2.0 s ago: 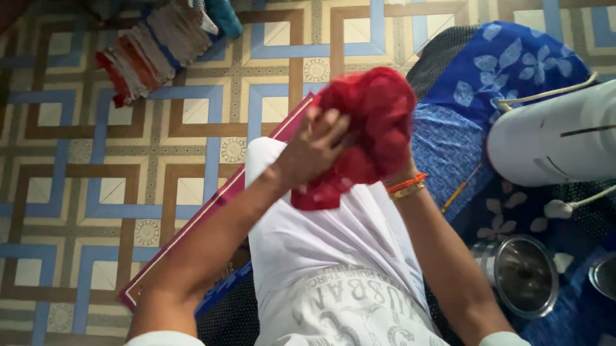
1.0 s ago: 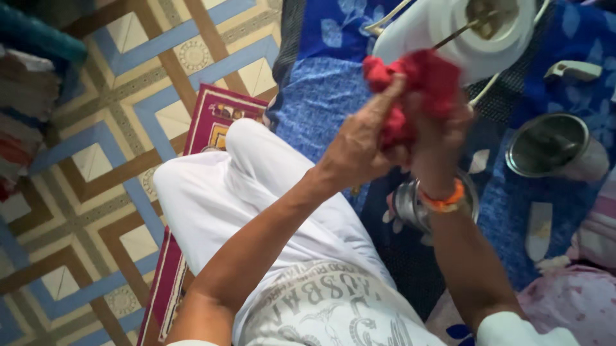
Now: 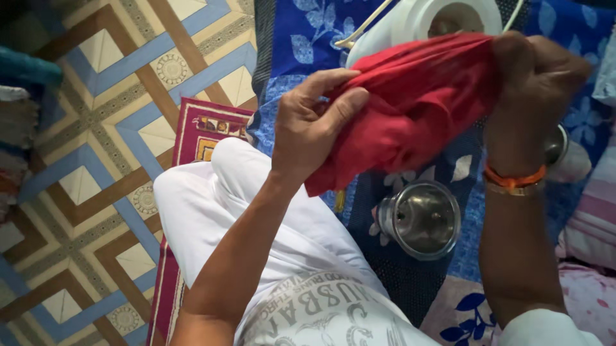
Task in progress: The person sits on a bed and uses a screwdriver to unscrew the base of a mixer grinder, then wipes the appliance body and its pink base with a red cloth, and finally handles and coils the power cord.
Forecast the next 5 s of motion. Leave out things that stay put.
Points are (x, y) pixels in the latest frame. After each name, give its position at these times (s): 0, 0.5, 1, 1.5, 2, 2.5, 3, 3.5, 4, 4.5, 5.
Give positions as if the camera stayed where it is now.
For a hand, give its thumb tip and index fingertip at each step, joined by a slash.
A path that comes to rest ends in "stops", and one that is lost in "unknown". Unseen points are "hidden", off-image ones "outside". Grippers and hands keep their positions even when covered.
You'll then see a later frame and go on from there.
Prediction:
red cloth: (409, 106) (399, 87) (415, 87) (429, 103) (417, 105) (411, 106) (402, 107) (384, 75) (395, 77) (371, 81) (364, 87)
white and pink mixer grinder: (424, 24) (424, 24) (424, 24) (421, 42) (434, 46) (434, 45) (430, 48) (446, 57) (446, 72) (423, 65) (428, 72)
left hand: (366, 94)/(360, 69) (461, 59)/outside (444, 31)/outside (472, 95)/(444, 49) (462, 90)/(430, 33) (418, 111)/(416, 67) (412, 107)/(394, 64) (369, 49)/(361, 25) (442, 29)/(443, 25) (470, 72)/(467, 16) (398, 126)/(420, 104)
right hand: (510, 55)/(529, 44) (451, 47)/(459, 48) (470, 47)/(477, 44) (482, 36)/(489, 27) (475, 23)/(471, 9) (476, 31)/(469, 14) (455, 46)/(466, 16) (490, 29)/(491, 36) (480, 55)/(477, 44) (474, 84)/(484, 60) (471, 66)/(465, 57)

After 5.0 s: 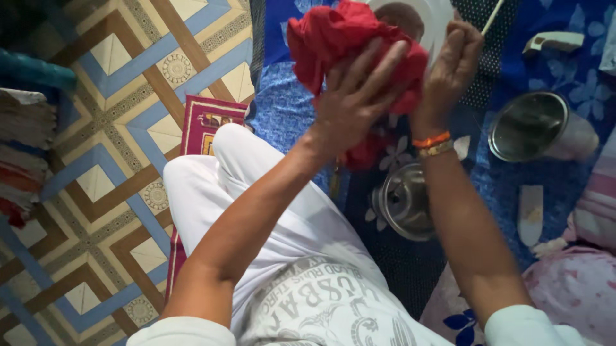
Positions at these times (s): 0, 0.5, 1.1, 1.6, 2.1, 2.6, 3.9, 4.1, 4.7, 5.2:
red cloth: (346, 62) (324, 97) (359, 82) (364, 33) (358, 55) (332, 69) (289, 114) (282, 124) (288, 128) (263, 109)
white and pink mixer grinder: (409, 43) (399, 45) (399, 45) (403, 54) (380, 94) (354, 96) (322, 119) (319, 125) (308, 128) (305, 135)
left hand: (383, 101)/(402, 77) (320, 109)/(326, 98) (342, 72)/(341, 51) (391, 25)/(396, 7) (410, 77)/(412, 70) (372, 101)/(378, 82) (331, 139)/(336, 122) (317, 159)/(321, 144) (338, 163)/(335, 154) (254, 125)/(261, 105)
right hand: (456, 37)/(450, 28) (336, 135)/(359, 92) (452, 47)/(432, 12) (455, 18)/(460, 7) (400, 115)/(441, 95) (318, 162)/(345, 136) (276, 202)/(268, 171) (279, 214)/(277, 203) (344, 82)/(337, 65) (341, 74)/(334, 61)

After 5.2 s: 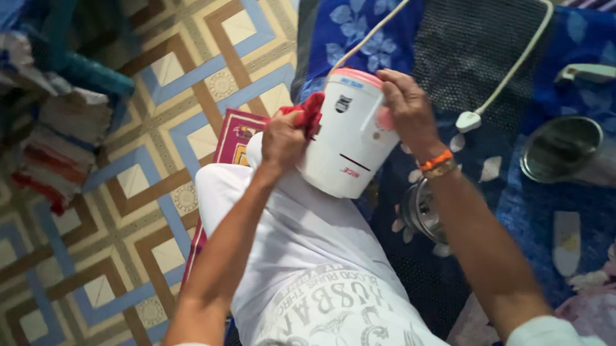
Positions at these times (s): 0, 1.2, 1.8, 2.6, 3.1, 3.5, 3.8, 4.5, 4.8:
red cloth: (308, 113) (353, 156) (322, 156) (352, 145) (348, 149) (356, 149) (376, 140) stops
white and pink mixer grinder: (348, 135) (343, 117) (336, 113) (330, 114) (337, 112) (354, 111) (354, 115) (351, 111) (350, 123)
left hand: (297, 127)/(306, 110) (338, 116)/(345, 93) (314, 106)/(321, 84) (317, 108)/(303, 84) (314, 120)/(308, 100) (343, 162)/(315, 116) (342, 164)/(325, 122) (358, 180)/(322, 130) (349, 185)/(322, 135)
right hand: (385, 84)/(379, 73) (369, 136)/(389, 117) (327, 162)/(342, 137) (333, 148)/(374, 120) (336, 140)/(385, 113) (351, 152)/(355, 128) (353, 91)/(359, 58) (352, 115)/(369, 68) (354, 135)/(363, 58)

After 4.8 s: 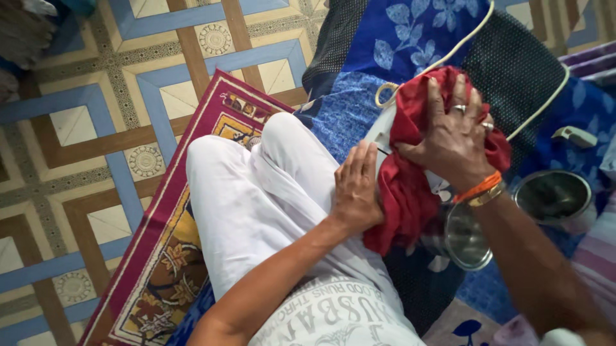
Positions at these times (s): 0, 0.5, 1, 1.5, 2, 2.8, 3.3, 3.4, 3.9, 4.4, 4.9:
red cloth: (424, 159) (424, 156) (426, 159) (428, 150) (388, 176) (387, 164) (416, 152) (424, 143) (415, 153) (410, 152) (419, 151)
white and pink mixer grinder: (399, 139) (394, 147) (392, 154) (397, 147) (409, 141) (396, 130) (389, 133) (390, 133) (384, 132) (391, 123) (395, 122)
left hand: (379, 198)/(368, 143) (379, 201)/(366, 146) (382, 201)/(370, 150) (376, 193)/(363, 145) (356, 173)/(344, 136) (354, 169)/(358, 119) (381, 133)/(391, 105) (378, 131)/(387, 105) (372, 130)/(380, 102) (380, 138)/(384, 109) (387, 141)/(391, 112)
right hand: (399, 152)/(436, 79) (401, 158)/(404, 80) (390, 147)/(407, 98) (411, 130)/(420, 99) (376, 198)/(385, 176) (386, 175)/(406, 157) (449, 107)/(455, 92) (458, 99)/(482, 81) (457, 121)/(469, 100) (392, 137)/(459, 126) (415, 130)/(465, 113)

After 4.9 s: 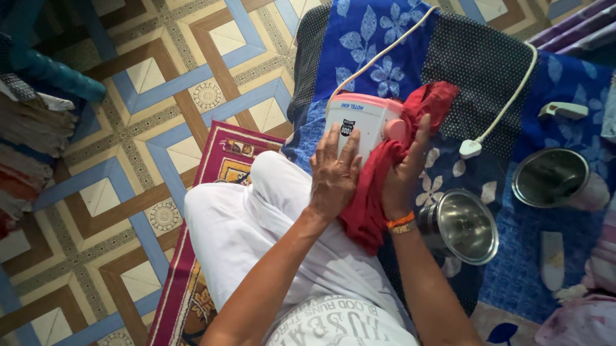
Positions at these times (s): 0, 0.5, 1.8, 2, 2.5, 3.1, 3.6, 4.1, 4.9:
red cloth: (390, 161) (389, 160) (385, 157) (377, 155) (388, 165) (435, 170) (446, 168) (373, 169) (340, 163)
white and pink mixer grinder: (361, 139) (357, 142) (348, 141) (350, 141) (361, 152) (384, 153) (389, 153) (408, 144) (389, 163)
left hand: (359, 158)/(355, 131) (357, 156)/(353, 129) (363, 160)/(342, 128) (361, 162)/(334, 123) (341, 117)/(336, 107) (354, 140)/(354, 98) (357, 144)/(348, 113) (364, 184)/(355, 148) (354, 157)/(353, 141)
right hand: (381, 143)/(424, 118) (408, 113)/(424, 87) (371, 111)/(378, 92) (377, 94)/(372, 85) (442, 128)/(419, 111) (431, 174)/(440, 156) (454, 149)/(474, 141) (357, 204)/(384, 140) (350, 206)/(370, 181)

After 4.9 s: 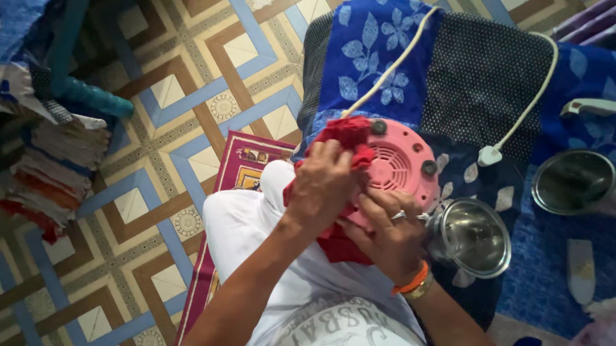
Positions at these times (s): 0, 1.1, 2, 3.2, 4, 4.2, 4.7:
red cloth: (337, 178) (341, 194) (356, 180) (346, 174) (349, 154) (344, 156) (345, 174)
white and pink mixer grinder: (385, 178) (391, 162) (419, 124) (416, 129) (414, 125) stops
left hand: (351, 171)/(349, 155) (366, 182)/(365, 168) (389, 184)/(400, 161) (364, 111)/(357, 117) (366, 133)/(371, 110) (361, 136)/(360, 113) (354, 134)/(349, 125)
right hand: (346, 221)/(363, 198) (420, 184)/(448, 156) (495, 62)/(473, 78) (477, 74)/(461, 87) (465, 58)/(465, 83) (463, 58)/(460, 73) (475, 104)/(465, 100)

